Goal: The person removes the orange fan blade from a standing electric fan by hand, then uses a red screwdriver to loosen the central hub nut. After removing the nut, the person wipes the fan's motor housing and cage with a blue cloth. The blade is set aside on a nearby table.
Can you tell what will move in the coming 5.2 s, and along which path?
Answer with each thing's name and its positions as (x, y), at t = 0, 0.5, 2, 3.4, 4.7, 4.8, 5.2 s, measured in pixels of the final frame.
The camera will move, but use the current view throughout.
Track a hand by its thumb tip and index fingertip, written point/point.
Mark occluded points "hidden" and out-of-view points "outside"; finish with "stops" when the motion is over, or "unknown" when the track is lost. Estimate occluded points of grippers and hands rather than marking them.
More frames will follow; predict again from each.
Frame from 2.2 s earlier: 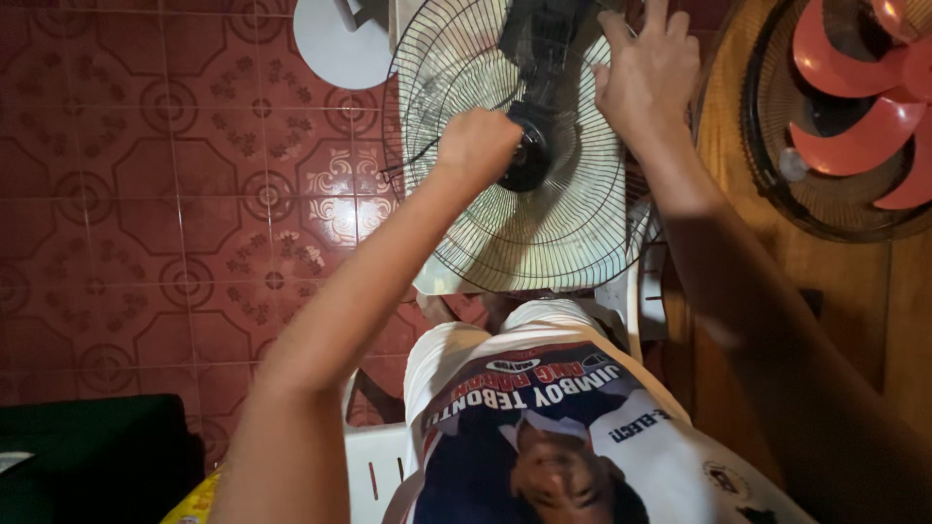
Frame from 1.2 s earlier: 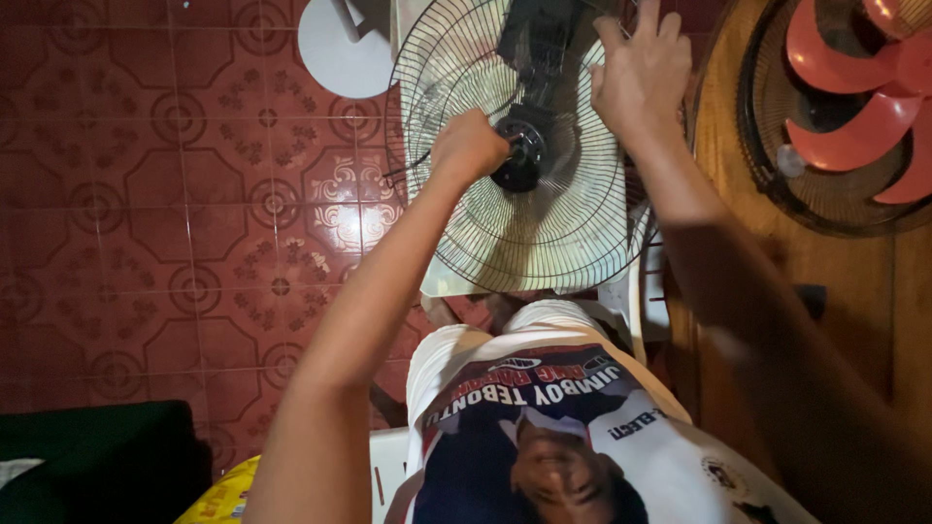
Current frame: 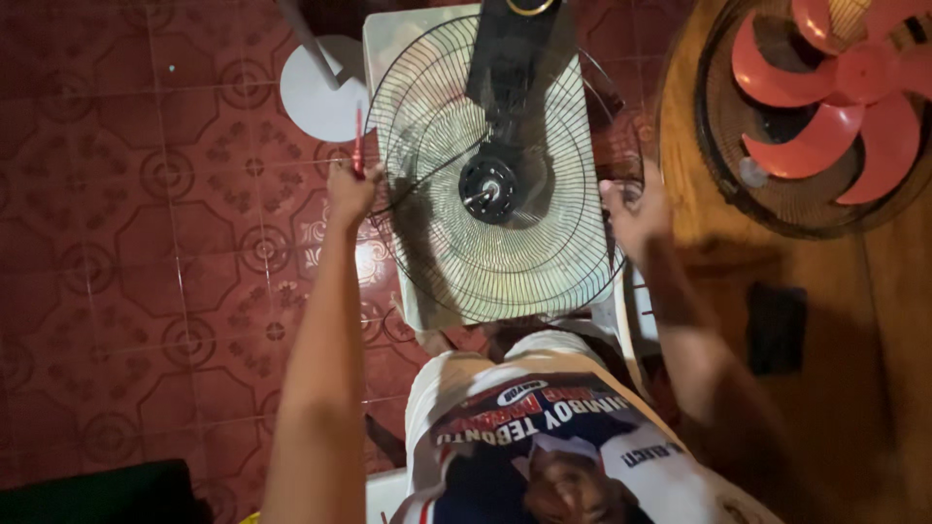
red screwdriver: (358, 151) (353, 139) (637, 169) (541, 239) stops
black fan head with wire rear cage: (491, 188) (487, 190) (514, 191) (529, 179) stops
left hand: (381, 167)/(365, 174) (374, 160)/(367, 152) (374, 232)/(385, 241) (401, 152)/(385, 100) (456, 73)/(449, 78) unknown
right hand: (605, 182)/(620, 153) (622, 186)/(621, 162) (638, 164)/(642, 162) (542, 254)/(529, 264) (556, 241)/(539, 250) (553, 239)/(543, 249) (547, 240)/(536, 247)

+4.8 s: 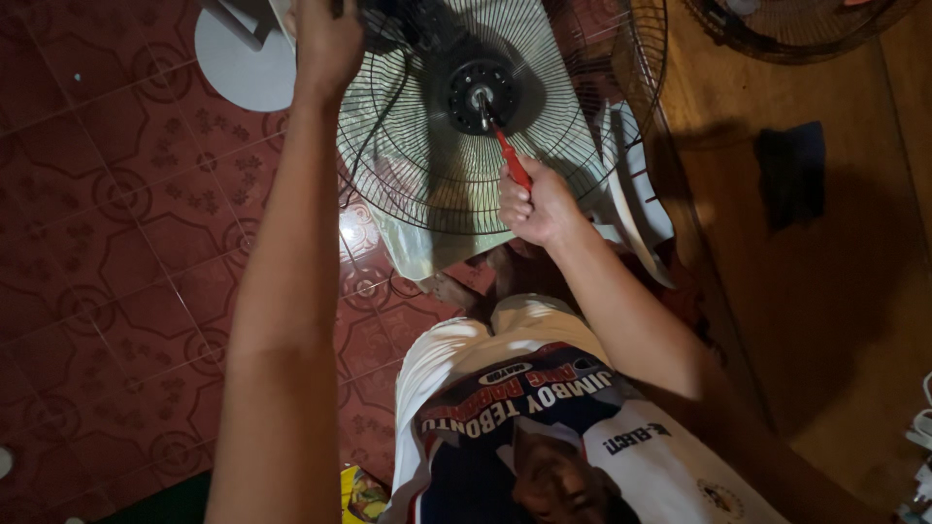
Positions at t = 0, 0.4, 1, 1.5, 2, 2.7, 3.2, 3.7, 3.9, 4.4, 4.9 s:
red screwdriver: (510, 156) (505, 157) (497, 151) (506, 160) (502, 153) (496, 145) (503, 157) (507, 175) (503, 172) (501, 167) (491, 169)
right hand: (520, 159)/(510, 174) (516, 161)/(503, 173) (497, 182)/(505, 183) (506, 170)/(502, 174) (512, 154)/(501, 171) (504, 173)/(508, 176) (512, 174)/(517, 177) (517, 167)/(501, 180) (514, 164)/(491, 172) (503, 151)/(486, 160) (488, 156)/(479, 169)

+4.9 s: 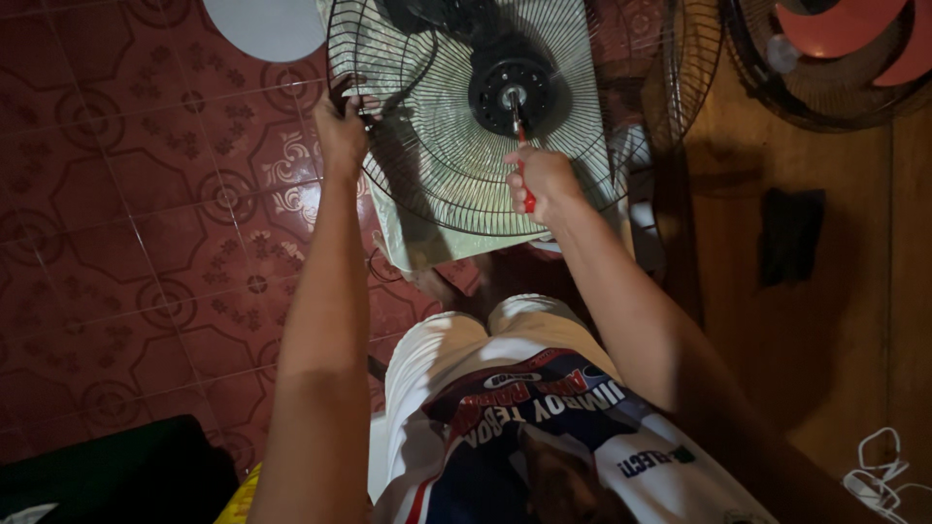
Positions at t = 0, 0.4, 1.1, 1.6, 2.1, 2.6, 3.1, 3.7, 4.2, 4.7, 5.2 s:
red screwdriver: (523, 163) (522, 149) (530, 166) (529, 159) (523, 146) (532, 177) (521, 153) (525, 155) (516, 154) (531, 147) (520, 143)
black fan head with wire rear cage: (513, 96) (509, 95) (510, 98) (509, 103) (505, 100) (490, 85) stops
left hand: (357, 95)/(357, 77) (356, 96)/(355, 77) (357, 98)/(360, 82) (358, 103)/(360, 87) (356, 102)/(355, 82) (455, 155)/(451, 140) (496, 135)/(488, 115) (500, 122)/(492, 114) stops
right hand: (523, 150)/(511, 161) (517, 154)/(510, 168) (533, 156)/(516, 159) (529, 160)/(515, 165) (525, 163)/(530, 166) (541, 160)/(521, 173) (529, 148)/(511, 152) (524, 139)/(528, 131) (520, 134)/(509, 144) (533, 132)/(521, 118) (524, 132)/(515, 131)

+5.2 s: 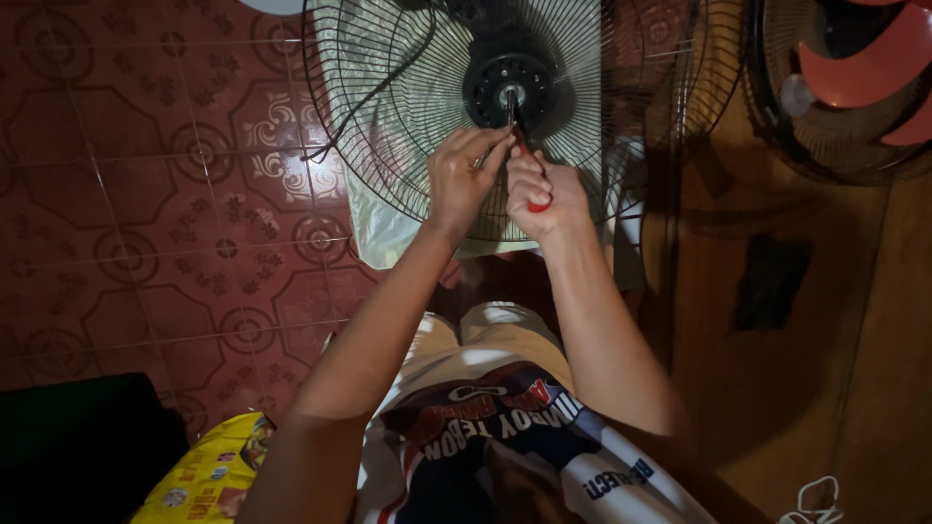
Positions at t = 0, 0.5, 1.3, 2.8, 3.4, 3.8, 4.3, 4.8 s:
red screwdriver: (529, 163) (512, 184) (515, 189) (534, 175) (522, 157) (520, 141) (526, 160) (519, 163)
right hand: (535, 150)/(526, 150) (518, 152)/(505, 165) (512, 159)/(508, 179) (531, 156)/(516, 161) (515, 156)/(514, 164) (513, 167)/(519, 166) (526, 141)/(515, 148) (517, 141)/(511, 149)

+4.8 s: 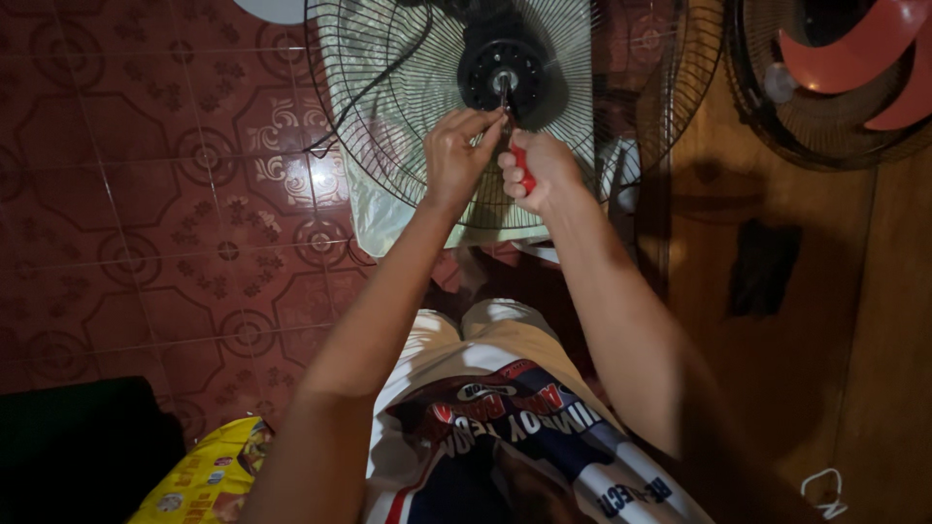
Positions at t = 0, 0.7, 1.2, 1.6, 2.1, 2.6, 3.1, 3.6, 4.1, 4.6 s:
red screwdriver: (520, 154) (524, 144) (513, 161) (518, 134) (589, 135) (706, 184) (788, 280) (792, 278) hidden hidden
blue cloth: (763, 268) (763, 268) (763, 268) (763, 268) (763, 268) (763, 268) (763, 268) (763, 268) (744, 267) (625, 183)
left hand: (498, 123)/(498, 112) (501, 125)/(500, 116) (502, 125)/(500, 116) (502, 125)/(501, 116) (503, 142)/(500, 127) (535, 181)/(502, 201) (622, 231)/(600, 226) (622, 226)/(602, 219) (541, 223)/(527, 218) (435, 174)/(429, 172)
right hand: (517, 133)/(512, 140) (527, 129)/(519, 133) (511, 136)/(503, 149) (512, 161)/(528, 145) (590, 164)/(595, 157) (693, 208)/(707, 201) (787, 281)/(796, 277) (769, 269)/(787, 268) (724, 240)/(749, 241) (632, 173)/(648, 150)

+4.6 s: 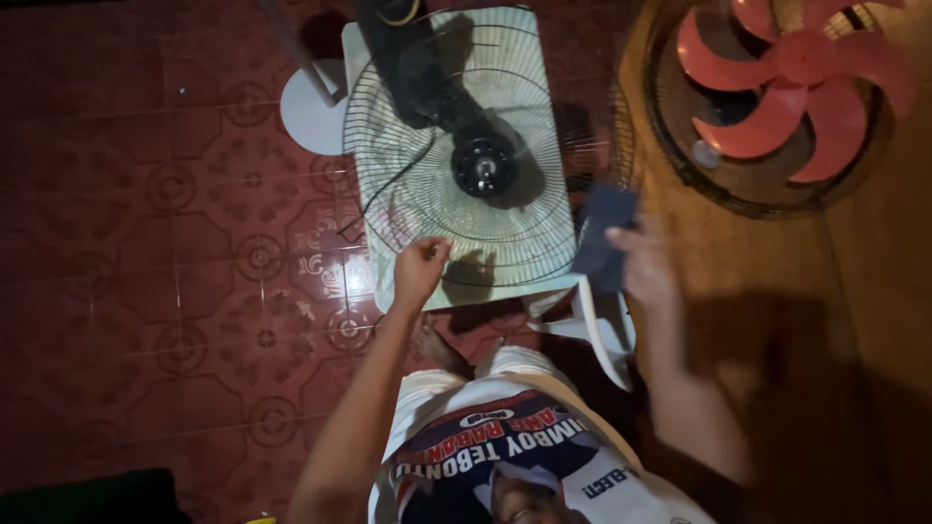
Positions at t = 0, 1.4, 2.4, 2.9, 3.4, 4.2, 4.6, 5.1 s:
blue cloth: (604, 236) (502, 60) (441, 95) (480, 158) (502, 173) (509, 184) (516, 199) (518, 202)
black fan head with wire rear cage: (484, 166) (473, 186) (469, 186) (471, 185) (476, 186) (482, 186) (486, 187) (489, 186)
left hand: (449, 241)/(444, 242) (334, 146)/(344, 143) (331, 149)/(341, 144) (334, 144)/(342, 140) (337, 145)/(346, 140) (342, 144)/(353, 137) (345, 143)/(355, 137) (349, 144)/(361, 137)
right hand: (615, 233)/(626, 215) (509, 117)/(481, 76) (486, 138)/(439, 126) (521, 197)/(482, 185) (531, 220)/(496, 198) (522, 230)/(503, 208) (528, 235)/(510, 224) (531, 241)/(513, 228)

